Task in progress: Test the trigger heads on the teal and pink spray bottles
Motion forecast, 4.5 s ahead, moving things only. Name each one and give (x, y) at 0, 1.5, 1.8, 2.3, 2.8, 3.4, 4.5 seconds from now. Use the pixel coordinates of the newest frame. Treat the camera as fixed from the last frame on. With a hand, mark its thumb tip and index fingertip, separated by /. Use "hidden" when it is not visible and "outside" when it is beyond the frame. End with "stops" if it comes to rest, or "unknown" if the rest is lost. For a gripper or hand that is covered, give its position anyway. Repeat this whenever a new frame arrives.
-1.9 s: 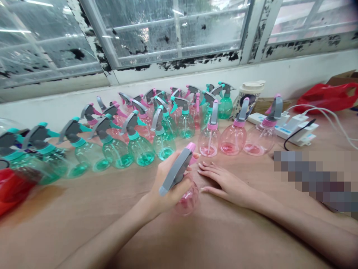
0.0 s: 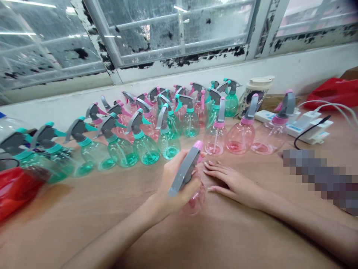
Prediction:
pink spray bottle: (192, 188) (192, 186) (191, 187) (191, 190) (198, 199) (190, 171) (194, 130)
left hand: (198, 173)/(203, 160) (198, 173)/(200, 162) (197, 170)/(197, 170) (198, 170)/(200, 161) (201, 165)/(201, 150) (181, 182)/(166, 154) (192, 184)/(195, 179)
right hand: (210, 190)/(202, 172) (211, 191)/(203, 174) (210, 191)/(203, 174) (211, 194)/(203, 173) (199, 217)/(196, 175) (188, 174)/(191, 156) (210, 139)/(214, 131)

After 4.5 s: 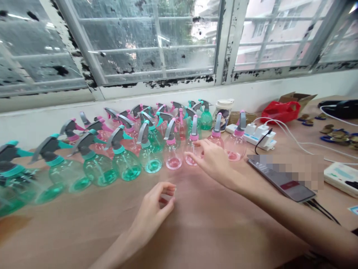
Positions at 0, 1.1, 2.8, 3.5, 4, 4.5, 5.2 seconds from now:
pink spray bottle: (193, 145) (193, 196) hidden (166, 191) stops
left hand: (173, 197)/(176, 192) (195, 193)/(181, 163) unknown
right hand: (188, 152)/(192, 144) (182, 199)/(195, 184) (194, 185)/(191, 174) stops

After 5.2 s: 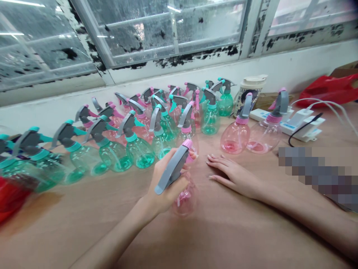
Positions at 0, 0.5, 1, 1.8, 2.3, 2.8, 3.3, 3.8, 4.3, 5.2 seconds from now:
pink spray bottle: (182, 188) (183, 189) (182, 188) (182, 188) (183, 188) (183, 188) (183, 188) (183, 188) (185, 189) (206, 194)
left hand: (187, 176)/(193, 161) (186, 175)/(188, 166) (183, 170)/(184, 169) (187, 172)/(187, 167) (184, 175)/(188, 165) (184, 172)/(182, 169) (185, 171)/(184, 167) (185, 172)/(186, 165) (187, 171)/(186, 172) (221, 171)/(211, 154)

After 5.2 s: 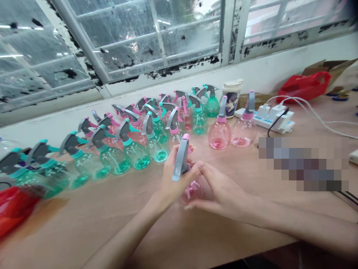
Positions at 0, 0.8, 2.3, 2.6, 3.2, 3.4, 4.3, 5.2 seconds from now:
pink spray bottle: (189, 182) (202, 141) (198, 134) stops
deeper pink spray bottle: (220, 129) (220, 129) (227, 138) (220, 167) (155, 208) (156, 201) (165, 182) (168, 179)
left hand: (200, 163)/(193, 150) (196, 191)/(193, 171) (219, 154)/(218, 151) (217, 163)/(208, 146) (163, 182)/(164, 172) (163, 179)/(165, 174) (172, 166)/(166, 168) (174, 165)/(174, 163)
right hand: (189, 207)/(186, 168) (202, 149)/(206, 137) (221, 142)/(229, 136) (214, 171)/(220, 160) (193, 189)/(190, 175) (197, 190)/(191, 173) stops

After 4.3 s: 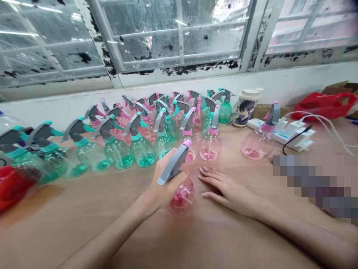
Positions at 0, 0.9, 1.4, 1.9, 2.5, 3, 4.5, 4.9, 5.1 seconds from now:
left hand: (185, 170)/(179, 171) (188, 168)/(187, 167) (188, 166)/(185, 167) stops

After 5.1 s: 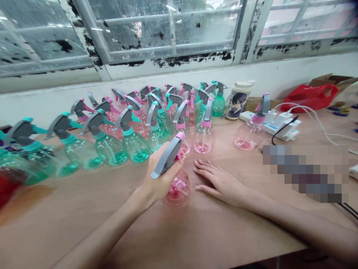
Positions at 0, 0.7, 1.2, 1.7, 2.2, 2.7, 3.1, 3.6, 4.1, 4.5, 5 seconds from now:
deeper pink spray bottle: (176, 179) (176, 180) (176, 179) (180, 180) (184, 180) (224, 178) (233, 143) (226, 131) (227, 126) stops
pink spray bottle: (251, 128) (251, 128) (251, 128) (251, 128) (251, 128) (251, 128) (251, 128) (251, 128) (251, 128) (249, 125) (249, 144)
left hand: (181, 160)/(177, 163) (179, 161)/(180, 160) (179, 162)/(182, 158) unknown
right hand: (197, 190)/(192, 171) (197, 189)/(193, 171) (197, 189)/(194, 171) (197, 189)/(193, 171) (200, 209)/(194, 171) (223, 191)/(222, 172) (234, 155)/(234, 142) (228, 136)/(231, 127) (240, 132)/(240, 125) (246, 126)/(251, 112) (243, 145)/(251, 137)

